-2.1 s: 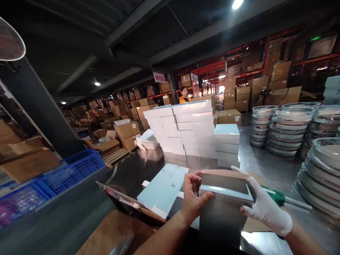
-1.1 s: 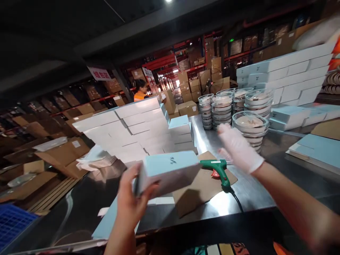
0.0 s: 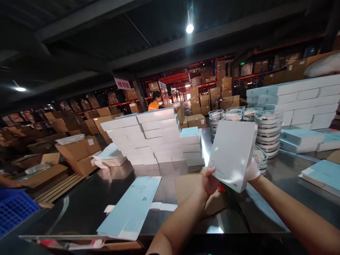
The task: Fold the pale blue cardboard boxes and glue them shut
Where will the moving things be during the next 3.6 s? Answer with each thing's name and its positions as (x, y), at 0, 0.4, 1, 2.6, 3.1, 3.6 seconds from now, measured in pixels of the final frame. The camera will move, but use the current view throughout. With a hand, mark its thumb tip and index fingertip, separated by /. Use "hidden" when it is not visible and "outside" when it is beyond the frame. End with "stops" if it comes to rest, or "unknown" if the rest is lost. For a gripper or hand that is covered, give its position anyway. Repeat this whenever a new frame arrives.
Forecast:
pale blue cardboard box: (233, 154) (225, 162) (207, 193) (191, 190) (197, 189) (192, 191)
green hot glue gun: (223, 188) (223, 188) (223, 188) (232, 167) (214, 186) hidden
stacked round glass dishes: (235, 145) (230, 152) (224, 161) stops
left hand: (216, 169)/(222, 162) (211, 179)/(215, 170) (197, 211)/(190, 190) (180, 184)/(178, 178) (196, 191)/(190, 182) (181, 184)/(178, 179)

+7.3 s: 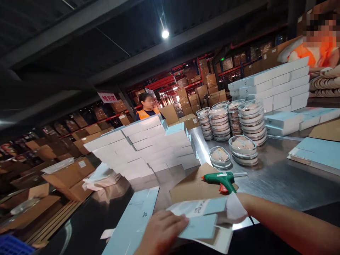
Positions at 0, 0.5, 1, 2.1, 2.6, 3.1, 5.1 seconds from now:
pale blue cardboard box: (199, 221) (188, 188) (183, 180) (176, 196) (179, 196) (176, 192) (184, 200)
left hand: (181, 236)/(189, 223) (188, 197)/(165, 178) (186, 200)/(175, 184) (193, 210)/(174, 177) (190, 211)/(179, 191) (184, 211)/(165, 190) (183, 191)/(176, 181)

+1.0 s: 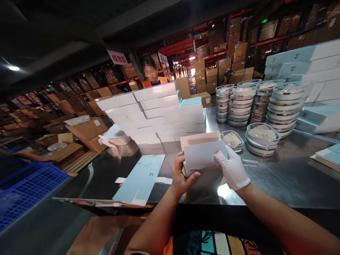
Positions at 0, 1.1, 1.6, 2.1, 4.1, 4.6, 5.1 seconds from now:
pale blue cardboard box: (202, 156) (197, 170) (198, 171) (196, 167) (202, 174) (201, 173) (204, 178)
green hot glue gun: (239, 166) (239, 166) hidden hidden hidden (241, 152) (235, 171)
left hand: (198, 175)/(187, 157) (203, 184)/(188, 151) (199, 185)/(192, 165) (194, 183)/(179, 161) (197, 166)/(189, 155) (197, 169)/(189, 157) (188, 163)/(185, 153)

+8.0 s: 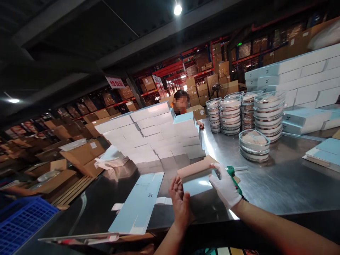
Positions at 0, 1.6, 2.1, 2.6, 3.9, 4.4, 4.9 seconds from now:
pale blue cardboard box: (201, 191) (203, 186) (204, 187) (204, 184) hidden (182, 114) (182, 114)
pale blue cardboard box: (138, 202) (138, 202) (138, 202) (138, 202) (145, 200) hidden hidden
green hot glue gun: (232, 176) (232, 166) (229, 172) stops
left hand: (186, 192)/(185, 180) (193, 183)/(186, 175) (192, 184)/(188, 175) (194, 191)/(191, 180) (139, 194)/(131, 191) unknown

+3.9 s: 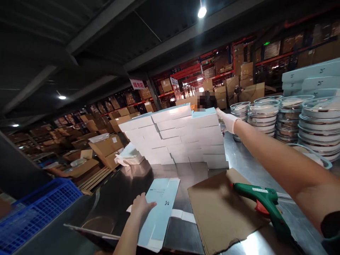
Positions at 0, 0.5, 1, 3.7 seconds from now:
pale blue cardboard box: (158, 209) hidden hidden (274, 244)

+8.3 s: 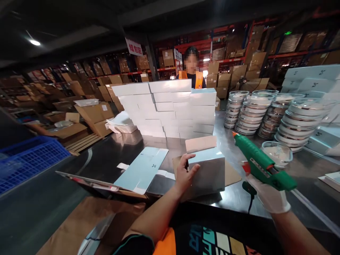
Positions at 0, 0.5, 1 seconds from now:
left hand: (199, 165)/(195, 157) (209, 169)/(203, 160) (197, 163)/(195, 157)

